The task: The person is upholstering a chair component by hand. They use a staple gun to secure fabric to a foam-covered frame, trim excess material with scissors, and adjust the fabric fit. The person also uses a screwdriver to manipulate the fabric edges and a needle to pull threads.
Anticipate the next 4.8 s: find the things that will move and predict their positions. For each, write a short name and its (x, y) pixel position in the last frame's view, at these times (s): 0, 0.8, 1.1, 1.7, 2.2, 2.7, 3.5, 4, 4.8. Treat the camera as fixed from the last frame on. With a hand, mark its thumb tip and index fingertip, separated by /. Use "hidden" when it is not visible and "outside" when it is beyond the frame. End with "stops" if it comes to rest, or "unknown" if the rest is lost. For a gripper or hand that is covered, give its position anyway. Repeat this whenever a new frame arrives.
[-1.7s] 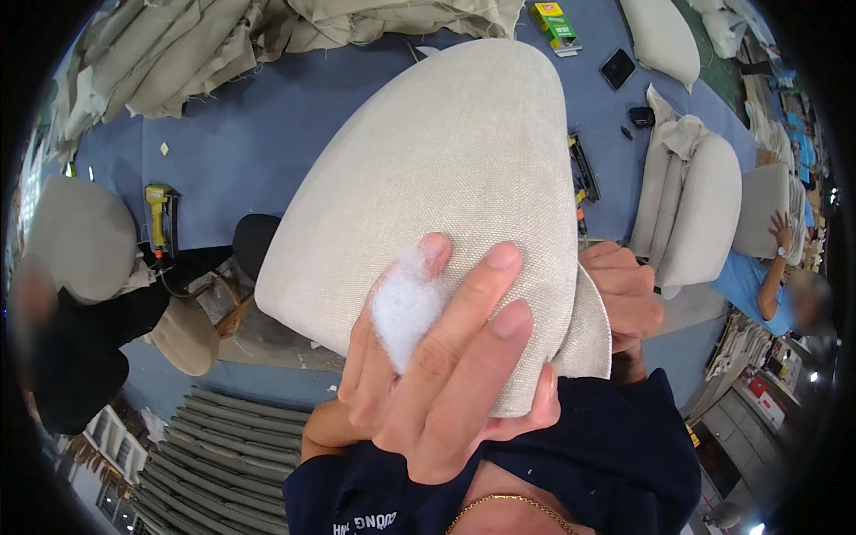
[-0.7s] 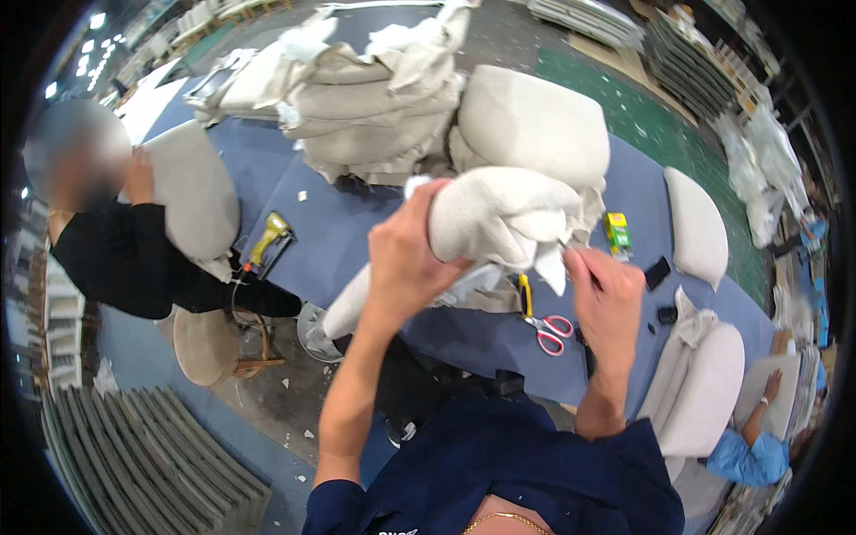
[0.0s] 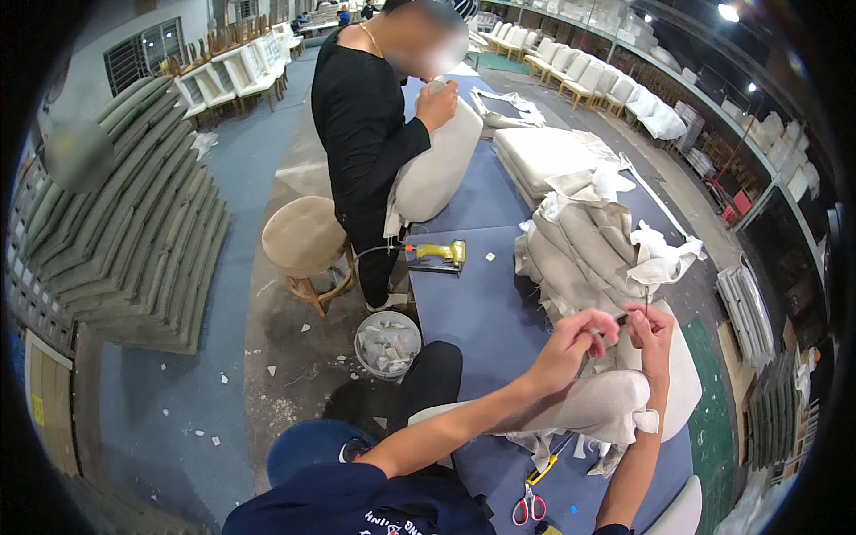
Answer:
beige fabric-covered chair cushion: (562, 408) (562, 408) (562, 408) (562, 408) (562, 408) (567, 407) (587, 379) (569, 386) (569, 379)
white fiber stuffing wad: (615, 333) (623, 319) (631, 337) (623, 329) (625, 310) (620, 322) (632, 403) (601, 379) (587, 360)
long thin metal needle tool: (647, 302) (631, 298) (635, 314) (646, 312) (652, 297) (636, 297) (660, 432) (634, 386) (594, 383)
left hand: (595, 337)/(613, 331) (623, 312)/(620, 308) (635, 319)/(632, 318) (610, 313)/(610, 322) (575, 357)/(577, 368) (599, 438)/(601, 422) (627, 346)/(623, 348) (614, 353)/(613, 358) (594, 333)/(594, 337)
right hand: (633, 313)/(622, 313) (625, 316)/(618, 324) (636, 320)/(622, 329) (633, 316)/(625, 330) (627, 312)/(625, 324) (622, 312)/(621, 334) (634, 410)/(637, 396) (606, 377)/(614, 371) (598, 409)/(596, 403)

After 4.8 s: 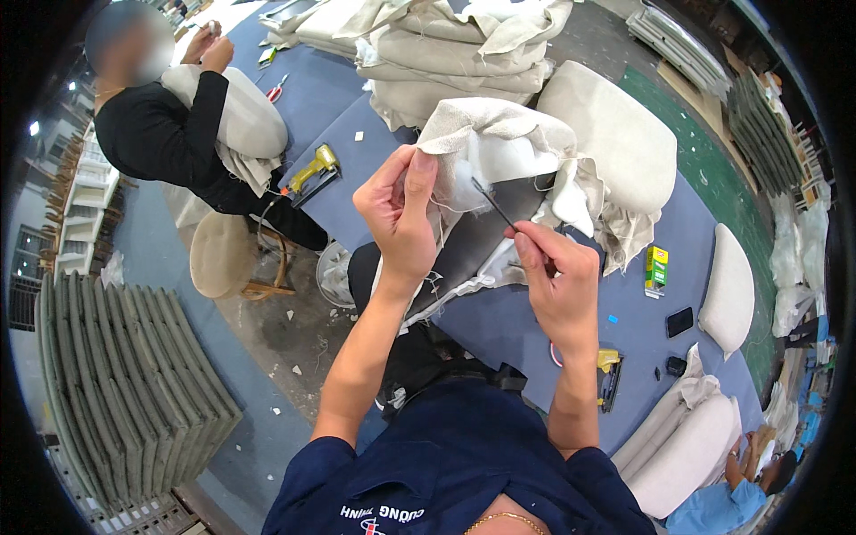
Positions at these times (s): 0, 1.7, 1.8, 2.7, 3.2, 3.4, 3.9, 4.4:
beige fabric-covered chair cushion: (481, 207) (485, 210) (479, 215) (493, 213) (529, 264) (548, 265) (543, 273) (556, 279)
white fiber stuffing wad: (461, 183) (496, 199) (490, 205) hidden hidden hidden hidden hidden
long thin metal needle tool: (494, 205) (512, 168) (515, 180) hidden hidden hidden hidden hidden
left hand: (424, 153)/(438, 156) (455, 189)/(464, 200) (454, 188)/(461, 201) (488, 215)/(487, 222) (599, 251)/(611, 202) (617, 275)/(641, 241) (609, 286)/(635, 263) (621, 290)/(632, 270)
right hand: (519, 234)/(516, 227) (492, 200)/(503, 210) (504, 216)/(509, 230) (503, 252)/(499, 277) (590, 291)/(576, 314) (601, 308)/(584, 324) (596, 326)/(584, 331) (594, 324)/(584, 321)

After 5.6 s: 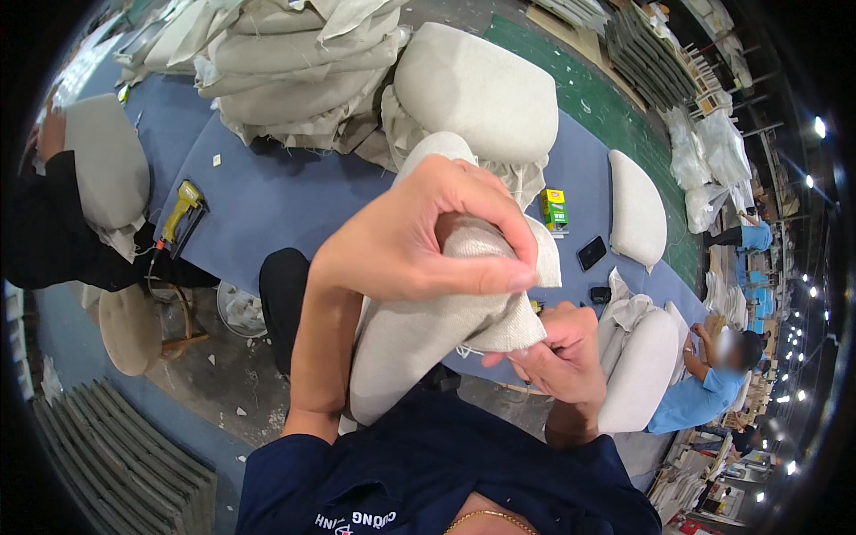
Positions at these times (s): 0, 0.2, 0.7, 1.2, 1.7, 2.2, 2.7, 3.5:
beige fabric-covered chair cushion: (435, 294) (444, 285) (437, 301) (414, 297) (406, 310) (415, 307) (419, 303) (320, 329)
left hand: (517, 283)/(518, 272) (539, 313)/(541, 305) (521, 326)/(526, 319) (485, 319)/(483, 304) (472, 341)/(479, 316) (493, 349)/(516, 314) (498, 350)/(523, 317) (374, 251)/(360, 203)
right hand: (506, 350)/(489, 356) (517, 361)/(492, 377) (496, 371)/(481, 376) (483, 370)/(461, 385) (482, 372)/(457, 387) (516, 365)/(495, 376) (516, 370)/(495, 375) (489, 329)/(480, 338)

